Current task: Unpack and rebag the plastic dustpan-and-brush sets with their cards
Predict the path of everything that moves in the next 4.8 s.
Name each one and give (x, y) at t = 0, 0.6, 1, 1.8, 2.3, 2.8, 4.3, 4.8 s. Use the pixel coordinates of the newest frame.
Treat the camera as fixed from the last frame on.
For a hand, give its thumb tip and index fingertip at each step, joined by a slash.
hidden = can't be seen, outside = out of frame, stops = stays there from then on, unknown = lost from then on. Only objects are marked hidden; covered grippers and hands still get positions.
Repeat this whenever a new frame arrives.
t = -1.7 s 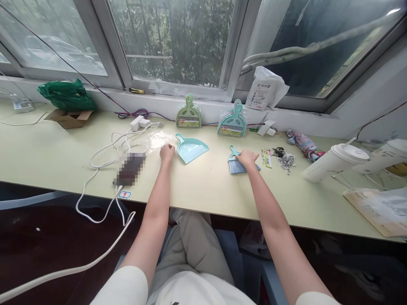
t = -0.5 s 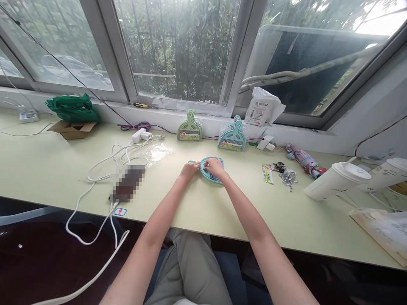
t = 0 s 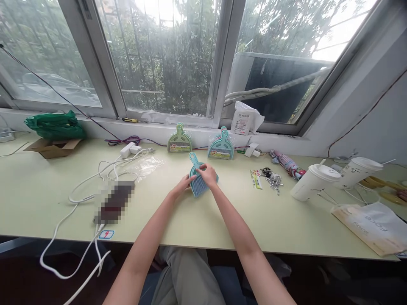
light blue plastic dustpan: (201, 176) (187, 168) (186, 170) (195, 171) (194, 169) (200, 171) (202, 174) (202, 175)
small blue hand brush: (198, 178) (187, 168) (185, 170) (192, 170) (191, 168) (197, 171) (200, 173) (200, 175)
colourful printed label card: (256, 179) (225, 171) (213, 178) (197, 177) (197, 175) (205, 175) (209, 175) (209, 175)
clear plastic bag: (146, 165) (146, 165) (146, 165) (146, 165) (146, 165) (153, 168) (169, 168) (168, 168)
right hand: (198, 169)/(200, 169) (227, 178)/(224, 175) (219, 179)/(217, 175) (197, 181)/(195, 173) (202, 176)/(209, 168) (207, 178)/(210, 174) (210, 177)/(213, 173) (211, 178)/(213, 174)

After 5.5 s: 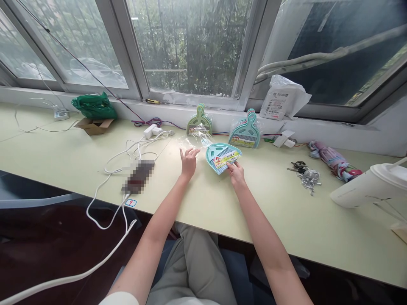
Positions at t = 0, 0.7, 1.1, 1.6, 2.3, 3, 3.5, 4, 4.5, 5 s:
light blue plastic dustpan: (220, 155) (217, 153) (214, 153) (218, 149) (219, 149) (222, 151) (219, 149) (219, 150) (214, 150) (211, 156)
small blue hand brush: (218, 153) (215, 152) (212, 152) (216, 148) (217, 148) (220, 148) (217, 147) (217, 148) (212, 147) (210, 153)
colourful printed label card: (226, 158) (223, 158) (220, 158) (225, 157) (224, 157) (226, 157) (223, 157) (222, 159) (216, 158) (212, 162)
clear plastic bag: (196, 141) (194, 141) (207, 137) (213, 144) (215, 147) (222, 153) (219, 153) (218, 154) (214, 154) (211, 158)
left hand: (193, 157)/(201, 150) (186, 148)/(180, 143) (204, 153)/(203, 147) (216, 162)/(218, 155) (215, 161)/(209, 152) (215, 159)/(215, 155) (214, 162)/(211, 155) (213, 162)/(209, 156) (207, 160)/(203, 153) (205, 163)/(206, 158)
right hand: (226, 163)/(229, 160) (224, 163)/(227, 158) (221, 163)/(222, 159) (223, 161)/(226, 157) (223, 162)/(225, 158) (225, 161)/(228, 157) (222, 162)/(224, 158) (219, 164)/(221, 162) (223, 165)/(222, 164) (228, 162)/(225, 162)

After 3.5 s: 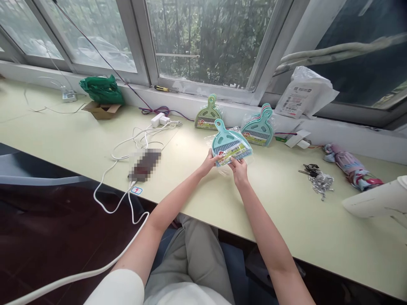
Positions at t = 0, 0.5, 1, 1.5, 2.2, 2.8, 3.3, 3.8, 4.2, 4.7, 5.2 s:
light blue plastic dustpan: (228, 144) (228, 145) (222, 144) (219, 150) (229, 150) (207, 126) (206, 118) stops
small blue hand brush: (226, 141) (227, 142) (221, 141) (219, 147) (230, 147) (207, 123) (207, 116) stops
colourful printed label card: (231, 152) (230, 154) (224, 153) (220, 157) (227, 157) (206, 133) (205, 124) stops
clear plastic bag: (230, 147) (228, 149) (223, 148) (220, 152) (228, 153) (207, 128) (206, 120) stops
light blue plastic dustpan: (258, 131) (258, 131) (258, 131) (258, 131) (258, 131) (258, 131) (258, 131) (258, 131) (254, 129) (254, 129) (225, 147)
small blue hand brush: (259, 129) (259, 129) (259, 129) (259, 129) (259, 129) (259, 129) (259, 129) (259, 129) (255, 127) (255, 126) (225, 144)
colourful printed label card: (256, 139) (256, 139) (256, 139) (256, 139) (256, 139) (256, 139) (256, 139) (256, 139) (249, 136) (249, 137) (226, 156)
clear plastic bag: (257, 133) (257, 133) (257, 133) (257, 133) (257, 133) (257, 133) (257, 133) (257, 133) (253, 131) (253, 132) (226, 150)
left hand: (222, 157)/(219, 149) (221, 156)/(218, 150) (215, 154)/(212, 147) (213, 157)/(214, 152) (215, 157)/(212, 147) (195, 133)/(195, 130) (196, 124)/(195, 119) (192, 119)/(188, 116) (191, 129)/(187, 125) (195, 144)/(196, 142) (214, 147)/(215, 144)
right hand: (231, 157)/(234, 154) (228, 159)/(230, 158) (231, 160)/(230, 160) (237, 158)/(234, 157) (238, 159)/(243, 152) (220, 133)/(220, 125) (216, 126)/(220, 115) (218, 123)/(220, 113) (264, 133)/(273, 133) (270, 138)/(269, 138) (248, 147)/(247, 147)

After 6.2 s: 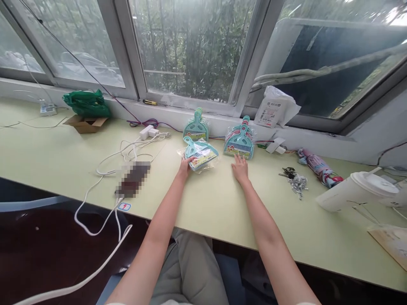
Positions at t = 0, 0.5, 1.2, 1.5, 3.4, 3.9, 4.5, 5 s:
light blue plastic dustpan: (200, 153) (200, 155) (201, 156) (201, 156) (211, 159) (218, 166) (209, 161) (206, 169)
small blue hand brush: (198, 151) (199, 153) (200, 153) (199, 154) (208, 159) (216, 167) (227, 170) (242, 181)
colourful printed label card: (202, 158) (202, 161) (203, 162) (203, 162) (221, 167) (277, 178) stops
clear plastic bag: (200, 157) (201, 158) (201, 158) (201, 159) (161, 149) stops
left hand: (195, 157)/(189, 150) (196, 155)/(188, 150) (197, 157)/(190, 151) (196, 157)/(191, 152) (204, 157)/(204, 157) (211, 161)/(214, 161) (197, 158)/(200, 156) (195, 160)/(194, 162)
right hand: (234, 162)/(234, 155) (239, 146)/(235, 142) (240, 144)/(238, 142) (236, 146)/(239, 141) (226, 166)/(225, 169) (225, 164)/(224, 164) (229, 161)/(230, 164) (240, 175)/(244, 175)

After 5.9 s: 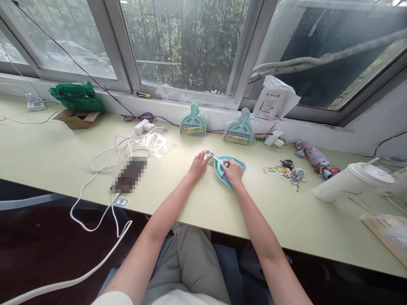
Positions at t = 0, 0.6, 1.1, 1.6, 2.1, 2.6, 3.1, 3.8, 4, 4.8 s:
light blue plastic dustpan: (229, 169) (221, 170) (223, 163) (202, 152) (202, 152) (201, 152) (201, 153) (208, 154) (210, 153) (218, 153)
small blue hand brush: (225, 167) (218, 170) (219, 164) (202, 152) (201, 152) (201, 152) (200, 153) (206, 151) (207, 151) (215, 152)
colourful printed label card: (275, 170) (275, 170) (275, 170) (236, 157) (230, 164) (232, 166) (228, 162) (212, 159) (214, 159) (224, 157)
clear plastic bag: (158, 145) (158, 145) (158, 145) (158, 145) (158, 145) (158, 145) (158, 145) (158, 145) (158, 145) (173, 145)
left hand: (206, 163)/(213, 156) (205, 166)/(209, 168) (220, 165)/(219, 157) (198, 152)/(196, 149) (196, 153)/(195, 149) (196, 153)/(194, 150) (196, 154)/(194, 150) (207, 160)/(203, 153) (208, 161)/(204, 153) (188, 155)/(188, 150)
right hand: (223, 164)/(224, 164) (212, 166)/(211, 166) (226, 156)/(224, 155) (236, 164)/(233, 163) (235, 166)/(230, 164) (223, 166)/(224, 162) (227, 166)/(226, 162) (209, 166)/(209, 158) (215, 161)/(226, 153) (225, 160)/(228, 157)

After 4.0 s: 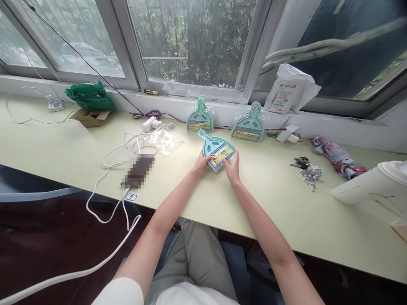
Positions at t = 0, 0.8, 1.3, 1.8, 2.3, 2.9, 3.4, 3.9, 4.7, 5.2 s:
light blue plastic dustpan: (217, 150) (225, 150) (221, 153) (224, 156) (224, 155) (225, 147) (226, 145) (228, 144) (219, 148) (227, 148)
small blue hand brush: (214, 147) (223, 148) (219, 151) (222, 154) (222, 153) (223, 145) (224, 142) (226, 141) (218, 146) (227, 145)
colourful printed label card: (221, 156) (232, 154) (228, 155) (231, 157) (230, 156) (230, 153) (231, 153) (232, 150) (221, 157) (225, 156)
clear plastic bag: (165, 141) (179, 142) (186, 147) (185, 149) (200, 142) (208, 137) (220, 141) (227, 144) (219, 152) (226, 151)
left hand: (215, 158)/(211, 149) (194, 152)/(194, 147) (196, 158)/(203, 158) (194, 153)/(198, 151) (209, 154)/(216, 150) (208, 147)/(195, 136) (221, 154)/(223, 150) (222, 154)/(222, 149) (213, 159)/(216, 155) (218, 160)/(209, 144)
right hand: (222, 158)/(234, 149) (233, 157)/(236, 154) (229, 158)/(232, 154) (232, 160)/(235, 156) (229, 160)/(231, 157) (229, 157)/(231, 154) (230, 156)/(232, 152) (231, 155)/(235, 152) (235, 158)/(234, 158) (236, 157)/(242, 153)

